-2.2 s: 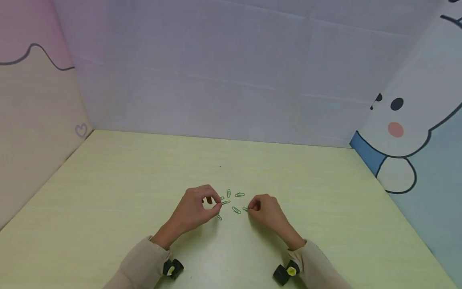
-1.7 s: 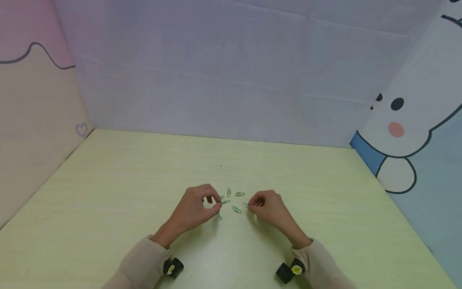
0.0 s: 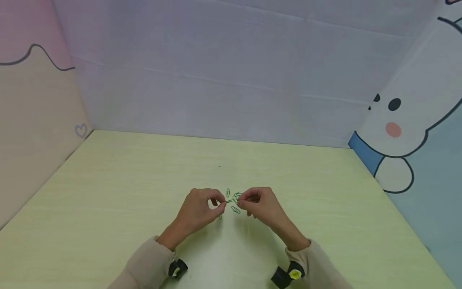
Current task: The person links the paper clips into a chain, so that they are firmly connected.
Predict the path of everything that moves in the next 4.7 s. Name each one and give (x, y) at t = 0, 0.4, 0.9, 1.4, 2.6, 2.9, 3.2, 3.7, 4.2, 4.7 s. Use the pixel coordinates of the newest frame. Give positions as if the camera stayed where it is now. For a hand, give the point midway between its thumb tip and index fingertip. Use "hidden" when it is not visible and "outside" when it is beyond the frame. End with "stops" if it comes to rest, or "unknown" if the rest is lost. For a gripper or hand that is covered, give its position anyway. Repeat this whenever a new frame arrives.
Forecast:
green paper clip chain: (223, 209) (223, 208) (223, 211) (223, 212) (235, 210) (226, 215) (228, 215) (223, 215) (220, 213) (219, 212)
green paper clip: (236, 199) (234, 199) (233, 199) (234, 200) (235, 198) (233, 197) (232, 197) (231, 198) (228, 197) (226, 196)
right hand: (237, 203) (234, 203) (233, 203) (234, 201) (236, 196) (234, 197) (232, 198) (230, 200) (240, 194) (245, 198)

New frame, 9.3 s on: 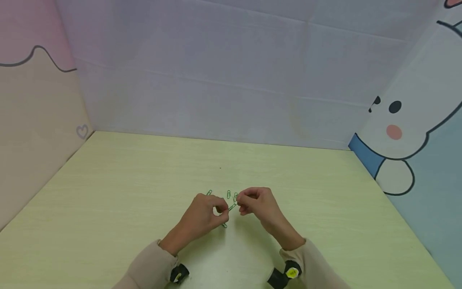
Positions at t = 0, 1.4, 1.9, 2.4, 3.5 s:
left hand: (224, 215) (229, 205) (232, 201) (229, 202) (227, 204)
right hand: (235, 200) (237, 194) (234, 197) (233, 198) (260, 193)

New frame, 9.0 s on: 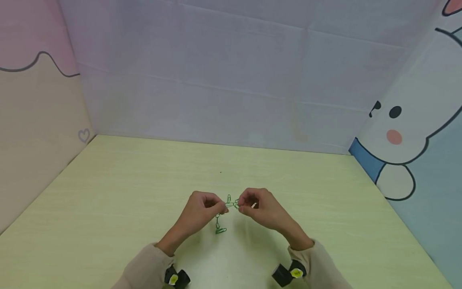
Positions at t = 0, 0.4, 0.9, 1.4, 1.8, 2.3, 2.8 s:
green paper clip chain: (218, 220) (218, 220) (219, 221) (234, 221) (226, 222) stops
right hand: (238, 209) (240, 205) (242, 202) (240, 204) (236, 206) (235, 205) (248, 200)

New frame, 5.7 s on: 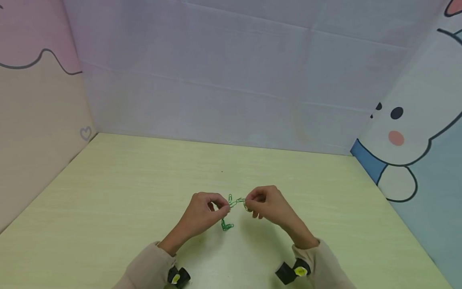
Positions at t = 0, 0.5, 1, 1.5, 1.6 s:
green paper clip: (233, 205) (235, 207) (235, 208) (237, 216) (237, 215)
left hand: (228, 209) (229, 211) (230, 212) (232, 219) (231, 219)

